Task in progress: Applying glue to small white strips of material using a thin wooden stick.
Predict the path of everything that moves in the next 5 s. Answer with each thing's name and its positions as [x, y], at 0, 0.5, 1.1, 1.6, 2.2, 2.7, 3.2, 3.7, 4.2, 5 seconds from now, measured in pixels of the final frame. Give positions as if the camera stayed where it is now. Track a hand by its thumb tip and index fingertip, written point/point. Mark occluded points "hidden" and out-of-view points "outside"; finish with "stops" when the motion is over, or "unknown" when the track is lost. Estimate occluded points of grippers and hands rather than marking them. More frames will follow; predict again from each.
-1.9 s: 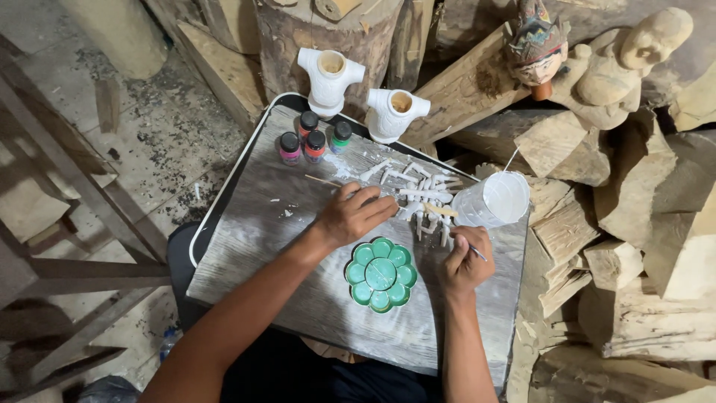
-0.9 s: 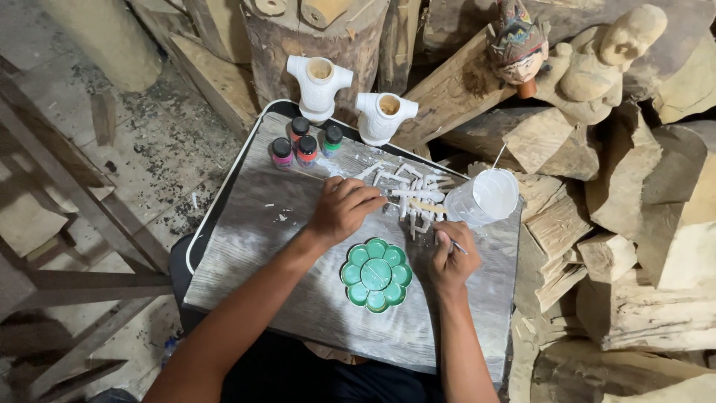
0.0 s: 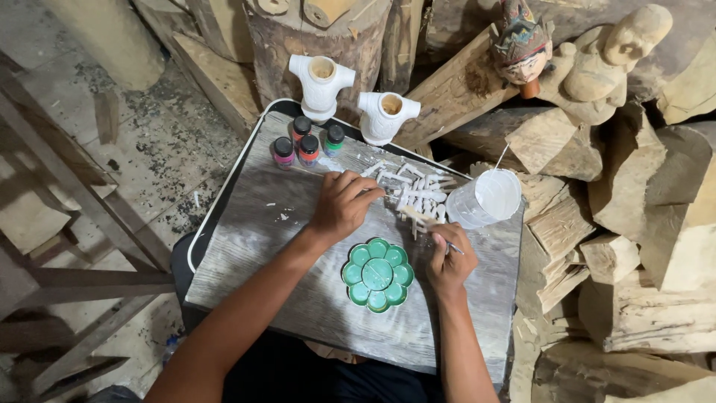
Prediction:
thin applicator brush: [445, 241] [445, 240] [522, 228] [516, 212] [489, 253] [443, 241] stops
right hand: [437, 233]/[427, 229] [436, 232]/[428, 231] [526, 224]/[519, 222] [510, 206]/[501, 202] [495, 252]/[472, 241] [438, 237]/[426, 231] stops

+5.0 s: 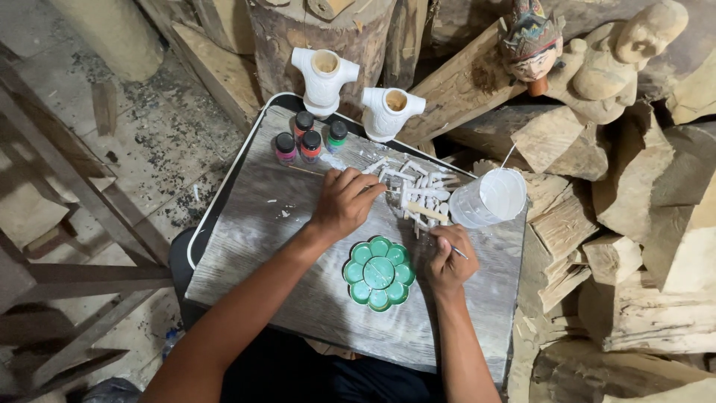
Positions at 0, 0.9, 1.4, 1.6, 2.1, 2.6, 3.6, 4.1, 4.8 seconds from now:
thin applicator brush: [447, 243] [536, 229] [523, 195] [522, 193] [507, 251] [467, 244] [464, 235] [459, 233] [464, 224]
right hand: [445, 239]/[431, 232] [551, 235]/[533, 233] [510, 191]/[515, 194] [512, 188]/[517, 190] [511, 245]/[492, 237] [468, 240]/[452, 233] [468, 229]/[452, 226] [464, 227]/[445, 224] [473, 218]/[454, 220]

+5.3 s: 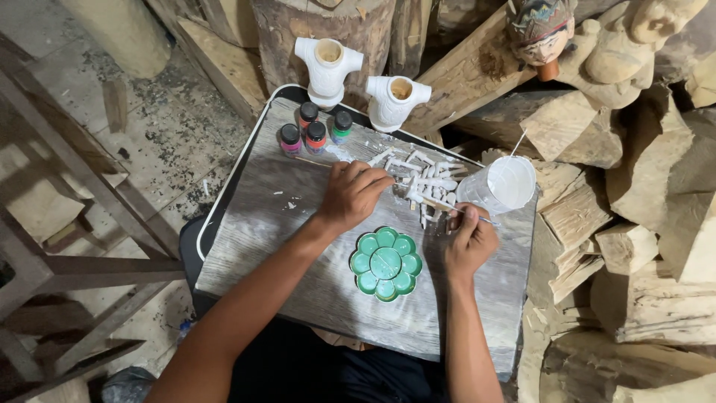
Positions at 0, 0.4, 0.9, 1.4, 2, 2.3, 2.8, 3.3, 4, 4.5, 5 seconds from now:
thin applicator brush: [469, 214] [473, 216] [464, 223] [463, 222] [461, 228] [465, 230] [465, 227] [466, 232] [462, 232] [471, 229] [462, 229]
right hand: [477, 207]/[456, 209] [486, 214]/[463, 215] [471, 217]/[451, 217] [466, 216]/[449, 216] [456, 221]/[443, 218] [464, 223]/[449, 218] [465, 220]/[451, 217] [466, 225]/[452, 219] [461, 223]/[448, 218] [473, 222]/[457, 216] [458, 221]/[447, 216]

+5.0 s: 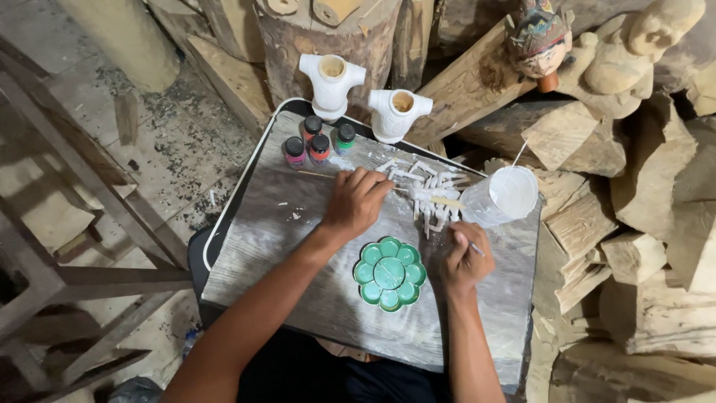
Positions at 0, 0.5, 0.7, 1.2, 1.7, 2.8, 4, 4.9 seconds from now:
thin applicator brush: [467, 240] [478, 241] [467, 245] [481, 245] [469, 247] [534, 202] [470, 233] [472, 235]
right hand: [462, 231]/[451, 227] [477, 237]/[464, 228] [460, 239]/[452, 230] [480, 240]/[466, 231] [464, 242]/[453, 231] [517, 199]/[531, 204] [465, 226]/[456, 223] [468, 226]/[459, 225]

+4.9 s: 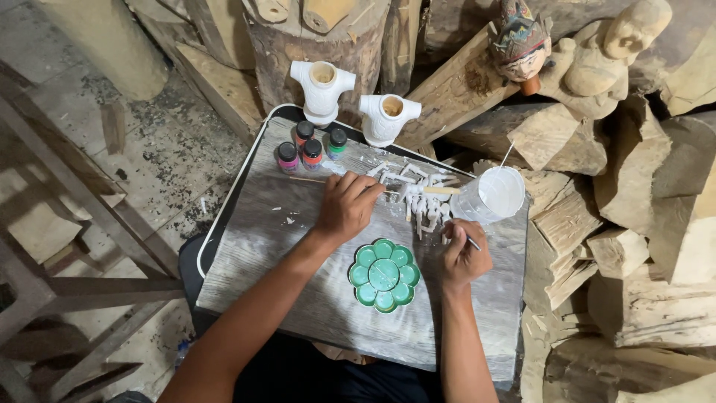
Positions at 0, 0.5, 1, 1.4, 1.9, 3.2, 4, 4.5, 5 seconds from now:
thin applicator brush: [464, 234] [462, 231] [454, 232] [463, 229] [460, 228] [458, 226] [443, 229] [466, 230] [462, 230]
right hand: [460, 225]/[451, 224] [457, 223]/[449, 220] [452, 223]/[444, 222] [461, 222]/[451, 220] [459, 220]/[448, 220] [459, 220]/[449, 218] [441, 221]/[435, 222] [468, 224]/[456, 225] [461, 221]/[449, 223]

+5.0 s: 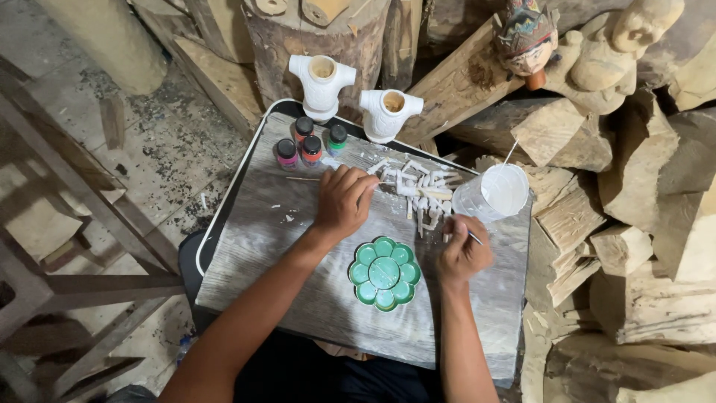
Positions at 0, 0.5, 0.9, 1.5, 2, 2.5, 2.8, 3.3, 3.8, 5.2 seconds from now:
thin applicator brush: [463, 228] [464, 237] [471, 231] [470, 227] [527, 196] [539, 215] [478, 224] [477, 235] [465, 236] [467, 239]
right hand: [463, 220]/[450, 221] [468, 231]/[454, 230] [473, 224]/[458, 224] [474, 221]/[459, 222] [516, 192]/[522, 205] [557, 224]/[545, 221] [483, 223]/[472, 221] [475, 227]/[462, 223] [463, 227]/[454, 222] [462, 232]/[451, 227]

